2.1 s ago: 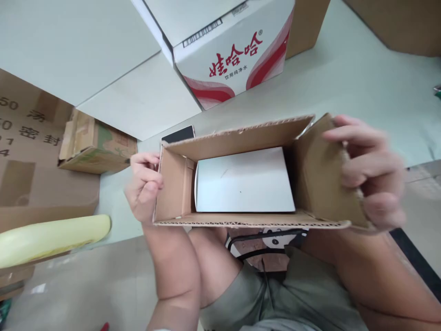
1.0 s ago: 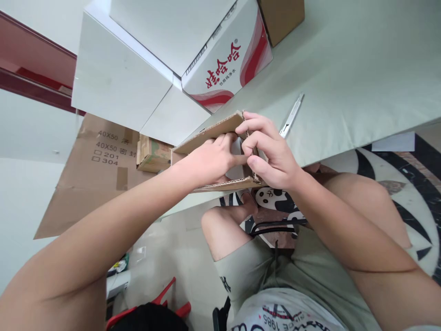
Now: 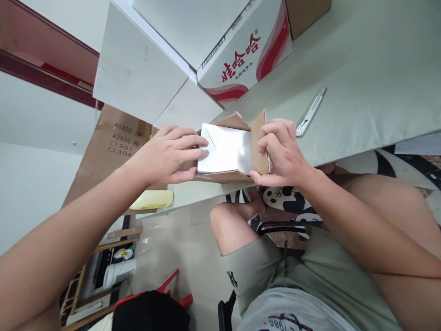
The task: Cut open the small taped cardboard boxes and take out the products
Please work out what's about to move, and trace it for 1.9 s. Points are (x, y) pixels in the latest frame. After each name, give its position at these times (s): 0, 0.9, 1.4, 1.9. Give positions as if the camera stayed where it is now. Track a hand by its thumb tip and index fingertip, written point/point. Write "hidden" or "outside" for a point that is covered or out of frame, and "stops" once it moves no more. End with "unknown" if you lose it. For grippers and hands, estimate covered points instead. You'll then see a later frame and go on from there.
brown cardboard box with green print: (238, 149) (235, 153) (230, 155) (215, 160)
white and teal product box: (224, 150) (218, 161) (171, 141) (61, 94)
left hand: (194, 167)/(203, 161) (202, 181)/(216, 145) unknown
right hand: (248, 172)/(253, 153) (250, 170)/(257, 154) (245, 168)/(249, 152) (235, 186)/(236, 152)

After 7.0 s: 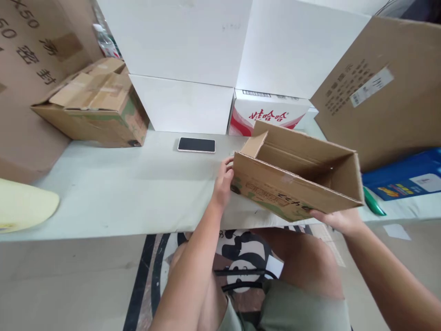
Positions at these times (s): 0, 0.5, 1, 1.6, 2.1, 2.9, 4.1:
brown cardboard box with green print: (293, 177) (310, 135) (318, 114) stops
taped cardboard box with green print: (116, 112) (116, 112) (116, 112) (64, 126) (59, 135) (273, 168) (283, 166)
white utility knife: hidden (297, 188) (297, 188) (297, 188) (297, 188) (330, 184) (326, 196)
left hand: (232, 168)/(235, 161) (257, 172)/(260, 182) (254, 173)/(252, 183) (205, 177)/(200, 184) (121, 178)/(123, 177) (235, 167)/(226, 155) (238, 166)/(229, 155)

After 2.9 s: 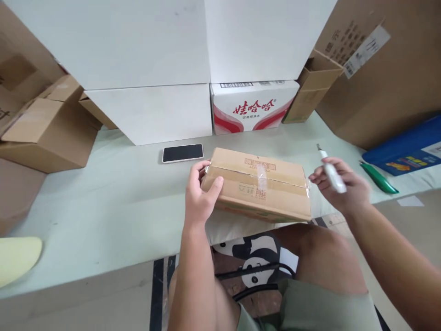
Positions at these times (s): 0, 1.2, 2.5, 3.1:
taped cardboard box with green print: (258, 186) (271, 182) (285, 207) (254, 215)
white utility knife: (332, 173) (330, 194) hidden hidden
left hand: (221, 177)/(211, 165) (225, 176)/(214, 164) (191, 187)/(203, 203) (182, 205)/(195, 227)
right hand: (331, 169)/(317, 161) (297, 191)/(295, 190) unknown

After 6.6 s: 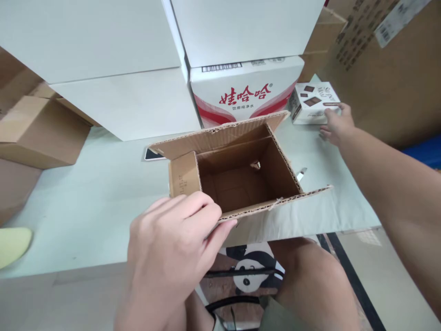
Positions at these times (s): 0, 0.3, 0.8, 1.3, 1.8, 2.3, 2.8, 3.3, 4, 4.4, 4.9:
taped cardboard box with green print: (231, 170) (236, 174) (243, 178) (264, 239) (381, 120) hidden hidden hidden (321, 85) stops
white box with chocolate pictures: (316, 102) (308, 98) (290, 87) (290, 87) (290, 87) hidden hidden hidden hidden hidden hidden
small plain taped cardboard box: (43, 131) (43, 131) (43, 131) (43, 131) (43, 131) (43, 131) (43, 131) (51, 141) (223, 214) (239, 196) (237, 194)
white utility knife: (301, 175) (301, 175) (301, 175) (301, 175) (301, 175) (301, 175) hidden hidden (309, 180) (310, 189) (354, 202)
left hand: (228, 211)/(213, 234) (218, 210)/(208, 227) (209, 214)/(206, 234) (154, 311)/outside unknown
right hand: (322, 111)/(335, 105) (318, 106)/(331, 101) (294, 117)/(290, 110) (289, 324)/(344, 235) (373, 149)/outside unknown

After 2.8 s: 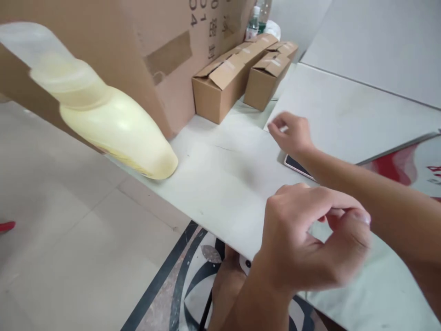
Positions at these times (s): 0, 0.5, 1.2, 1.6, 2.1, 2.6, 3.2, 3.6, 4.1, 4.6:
small plain taped cardboard box: (218, 90) (223, 88) (434, 305) (434, 288) (427, 280) outside outside outside outside outside
left hand: (349, 211)/(369, 236) (256, 176)/(265, 189) (433, 266)/(421, 259) outside outside/(428, 253) outside outside outside outside outside
right hand: (273, 124)/(273, 127) (233, 80)/(235, 91) outside outside outside outside outside outside unknown

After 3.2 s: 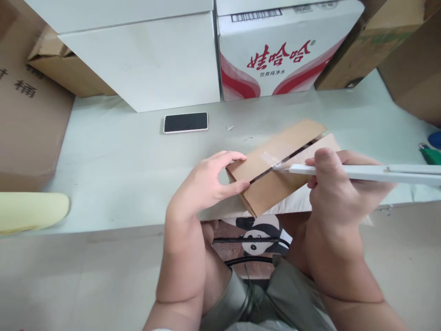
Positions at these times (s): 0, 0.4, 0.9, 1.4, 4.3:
small plain taped cardboard box: (283, 167) (285, 166) (293, 172) (304, 161) (315, 146)
white box with chocolate pictures: hidden hidden (281, 165) (281, 165) (372, 100)
white utility knife: (365, 172) (387, 166) (424, 169) hidden hidden
left hand: (250, 181)/(246, 162) (251, 181)/(249, 165) (240, 161)/(238, 158) (275, 166)/(267, 155) (285, 144)/(287, 150)
right hand: (309, 148)/(301, 165) (319, 143)/(314, 171) outside/(407, 146) (351, 147)/(342, 143) (391, 108)/(395, 108)

